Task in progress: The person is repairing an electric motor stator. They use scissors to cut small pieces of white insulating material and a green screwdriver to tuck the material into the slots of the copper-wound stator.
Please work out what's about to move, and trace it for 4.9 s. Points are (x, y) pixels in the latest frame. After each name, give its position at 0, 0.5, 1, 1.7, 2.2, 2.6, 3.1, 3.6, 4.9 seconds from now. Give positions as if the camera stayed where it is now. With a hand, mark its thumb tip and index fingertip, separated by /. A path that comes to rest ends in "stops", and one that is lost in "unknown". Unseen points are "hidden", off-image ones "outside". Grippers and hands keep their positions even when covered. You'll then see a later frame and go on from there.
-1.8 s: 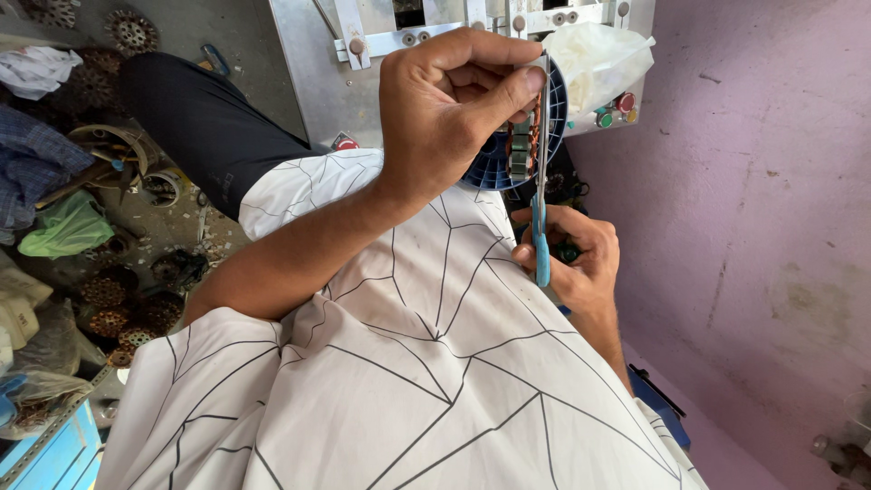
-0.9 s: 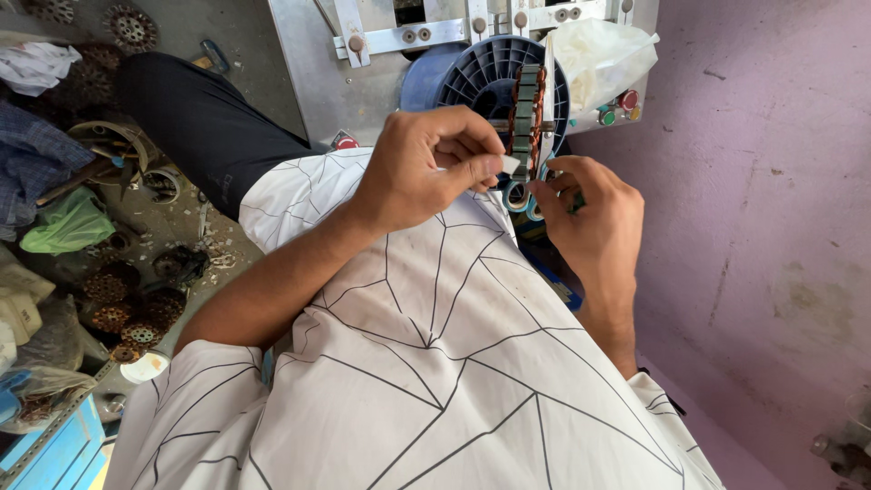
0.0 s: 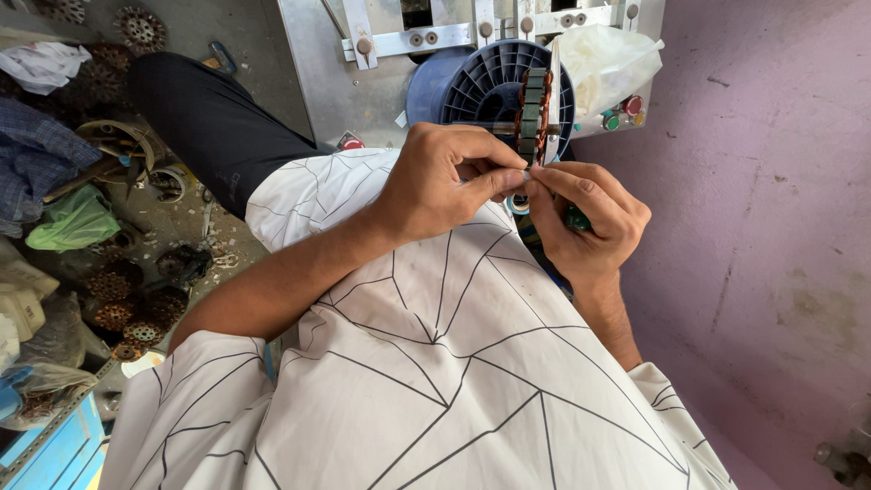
small white insulation piece: (528, 173) (528, 173) (545, 183) (540, 181) (539, 176) (543, 180) (539, 187) (553, 147) (538, 133)
green screwdriver: (576, 218) (571, 218) (590, 212) (591, 226) (583, 222) (598, 215) (593, 223) (590, 204) (589, 163)
copper-wound motor stator: (533, 114) (533, 114) (533, 114) (533, 114) (533, 114) (533, 114) (533, 114) (536, 119) (509, 134)
left hand: (520, 176)/(521, 166) (521, 172)/(523, 166) (541, 202)/(543, 183) (537, 189)/(539, 172) (533, 180)/(536, 175) (539, 193)/(542, 171) (533, 204)/(534, 180) (515, 154)/(556, 91) (515, 148)/(545, 108)
right hand: (532, 176)/(539, 171) (535, 173)/(543, 167) (549, 177)/(556, 172) (538, 189)/(552, 181) (541, 179)/(551, 175) (540, 189)/(558, 167) (537, 189)/(552, 177) (550, 156)/(567, 146) (543, 137)/(553, 125)

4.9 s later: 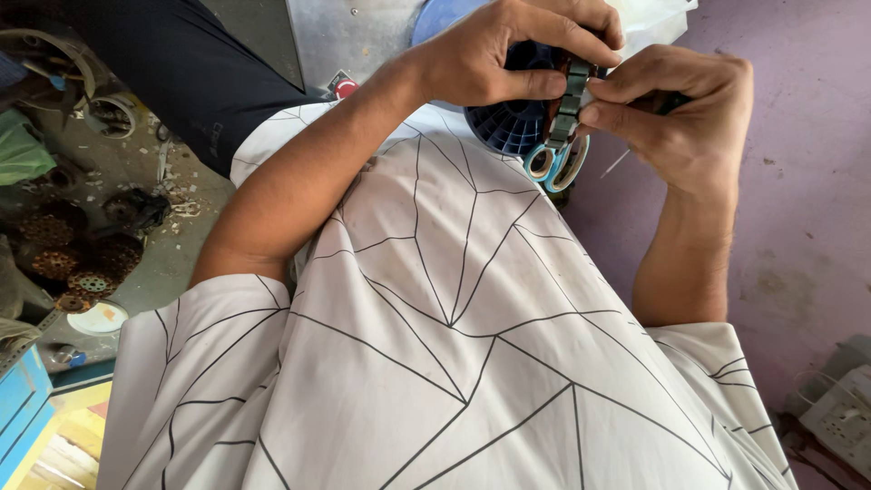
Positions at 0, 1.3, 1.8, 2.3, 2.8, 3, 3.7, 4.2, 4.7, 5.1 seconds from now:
small white insulation piece: (587, 98) (589, 127) (591, 126) (589, 117) (593, 118) (595, 120) (638, 110) (616, 118) (604, 113) (604, 110)
green screwdriver: (640, 139) (634, 125) (648, 120) (656, 130) (664, 111) (666, 108) (663, 159) (657, 165) (649, 168) (647, 173)
left hand: (564, 113)/(608, 68) (554, 142)/(604, 75) (557, 145)/(609, 72) (560, 140)/(614, 63) (560, 138)/(608, 66) (564, 139)/(613, 69) (566, 136)/(619, 66) (561, 128)/(608, 83) (569, 133)/(604, 86) (569, 131)/(603, 85)
right hand: (590, 104)/(606, 91) (602, 122)/(608, 113) (603, 121)/(611, 117) (579, 138)/(606, 108) (597, 116)/(610, 104) (600, 114)/(614, 104) (646, 97)/(667, 71) (616, 121)/(641, 119) (611, 122)/(624, 102) (605, 118)/(621, 111)

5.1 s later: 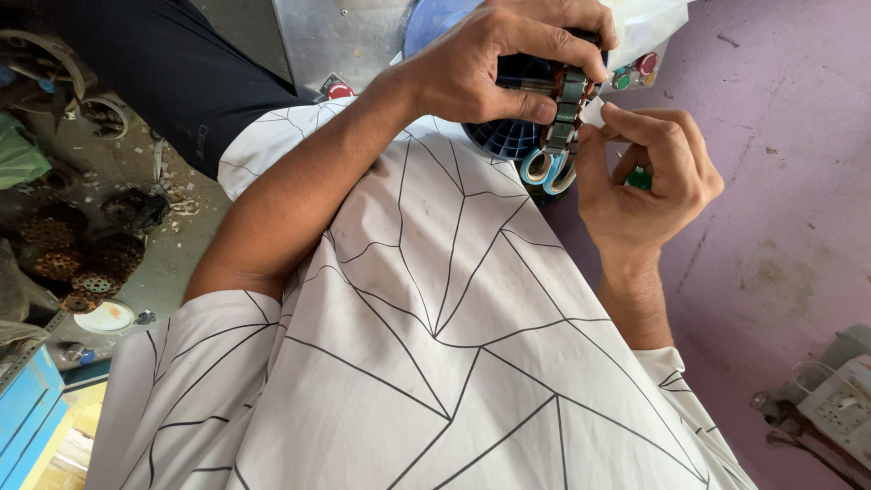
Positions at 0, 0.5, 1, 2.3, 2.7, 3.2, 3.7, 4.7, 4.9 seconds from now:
small white insulation piece: (593, 113) (588, 113) (586, 107) (584, 110) (577, 110) (582, 102) (582, 104) (583, 92) (583, 108)
green screwdriver: (640, 178) (620, 182) (627, 171) (616, 146) (619, 136) (629, 132) (591, 155) (626, 137) (628, 127)
left hand: (558, 136)/(591, 87) (559, 134)/(592, 90) (565, 108)/(591, 84) (554, 140)/(604, 78) (546, 140)/(597, 75) (551, 130)/(598, 65) (550, 135)/(603, 70) (556, 129)/(603, 60) (551, 127)/(597, 67)
right hand: (594, 121)/(610, 114) (586, 121)/(601, 118) (593, 117)/(603, 112) (588, 111)/(602, 98) (581, 104)/(599, 98) (590, 97)/(605, 86) (592, 109)/(603, 94) (590, 80)/(628, 65) (643, 94)/(691, 67)

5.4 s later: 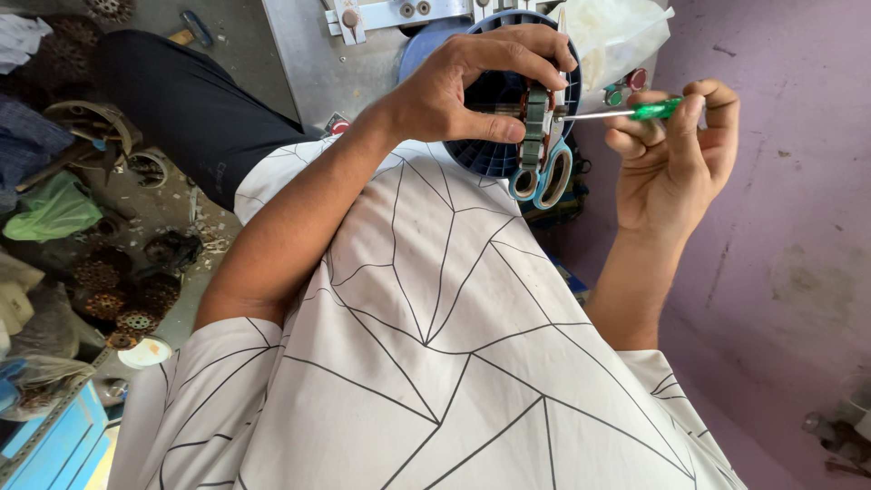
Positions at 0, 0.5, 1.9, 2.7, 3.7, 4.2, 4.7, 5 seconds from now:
green screwdriver: (640, 112) (645, 127) (601, 117) (635, 130) (647, 140) (641, 136) (635, 164) (642, 147)
copper-wound motor stator: (539, 114) (541, 119) (531, 117) (536, 122) (541, 130) (534, 129) (536, 135) (534, 136)
left hand: (524, 143)/(554, 92) (525, 148)/(555, 99) (517, 153)/(551, 93) (523, 149)/(551, 103) (529, 151)/(548, 105) stops
right hand: (703, 93)/(699, 80) (659, 113)/(702, 92) (538, 126)/(552, 115) (606, 128)/(674, 103) (609, 131)/(748, 128) (595, 134)/(720, 129) (597, 138)/(698, 150) (592, 135)/(705, 148)

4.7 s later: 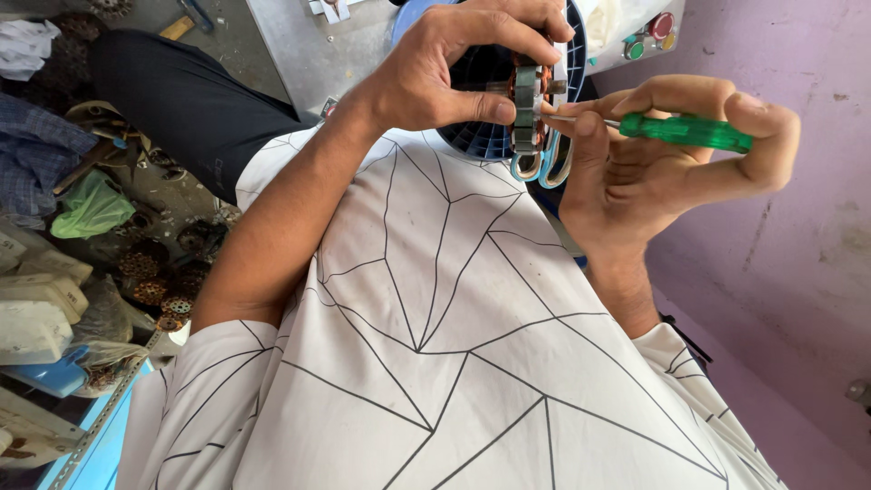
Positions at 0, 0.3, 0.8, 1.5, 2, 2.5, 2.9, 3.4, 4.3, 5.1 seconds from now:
green screwdriver: (645, 128) (655, 105) (670, 109) (662, 107) (626, 145) (693, 76) (641, 74) (636, 30) (614, 55) (620, 61)
left hand: (515, 130)/(538, 69) (514, 129)/(538, 68) (509, 122)/(539, 66) (513, 110)/(540, 74) (516, 109)/(536, 76) (512, 111)/(536, 70) (512, 115)/(535, 71) (512, 109)/(538, 61) (505, 135)/(540, 46) (518, 118)/(547, 49)
right hand: (599, 98)/(723, 106) (596, 94)/(735, 100) (614, 87)/(780, 100) (610, 80)/(771, 79) (585, 93)/(683, 147) (638, 68)/(826, 54) (600, 74)/(730, 24) (596, 51)/outside (537, 80)/(565, 60) (573, 73)/(591, 45)

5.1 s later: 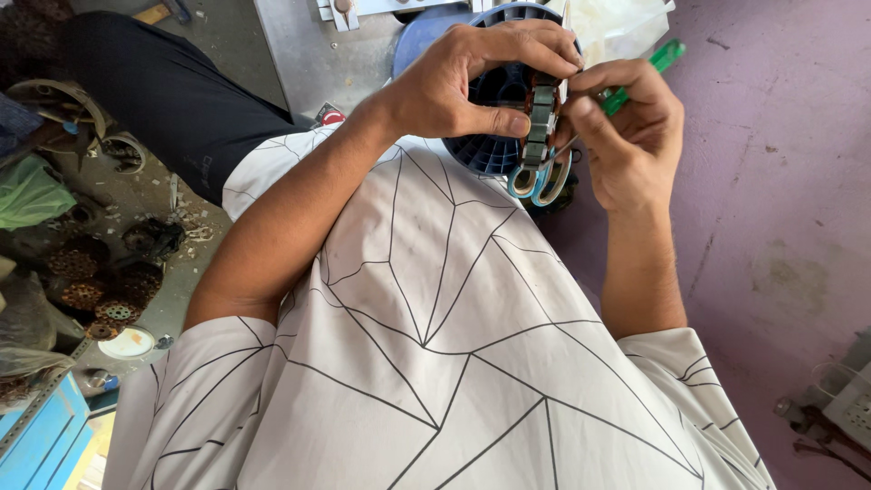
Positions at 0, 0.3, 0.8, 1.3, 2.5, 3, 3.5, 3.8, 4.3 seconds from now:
green screwdriver: (619, 99) (676, 109) (628, 133) (600, 109) (642, 138) (635, 180) (593, 199) (592, 186) (666, 132)
left hand: (528, 139)/(561, 81) (528, 137)/(557, 81) (528, 149)/(562, 74) (522, 166)/(566, 53) (532, 150)/(557, 62) (520, 144)/(554, 82) (522, 135)/(545, 88) (518, 143)/(547, 89) (526, 129)/(554, 97)
right hand: (578, 105)/(595, 84) (633, 103)/(709, 71) (585, 106)/(668, 115) (547, 116)/(568, 112) (622, 128)/(698, 108) (613, 158)/(734, 191) (572, 173)/(632, 221) (570, 160)/(620, 208) (641, 111)/(716, 142)

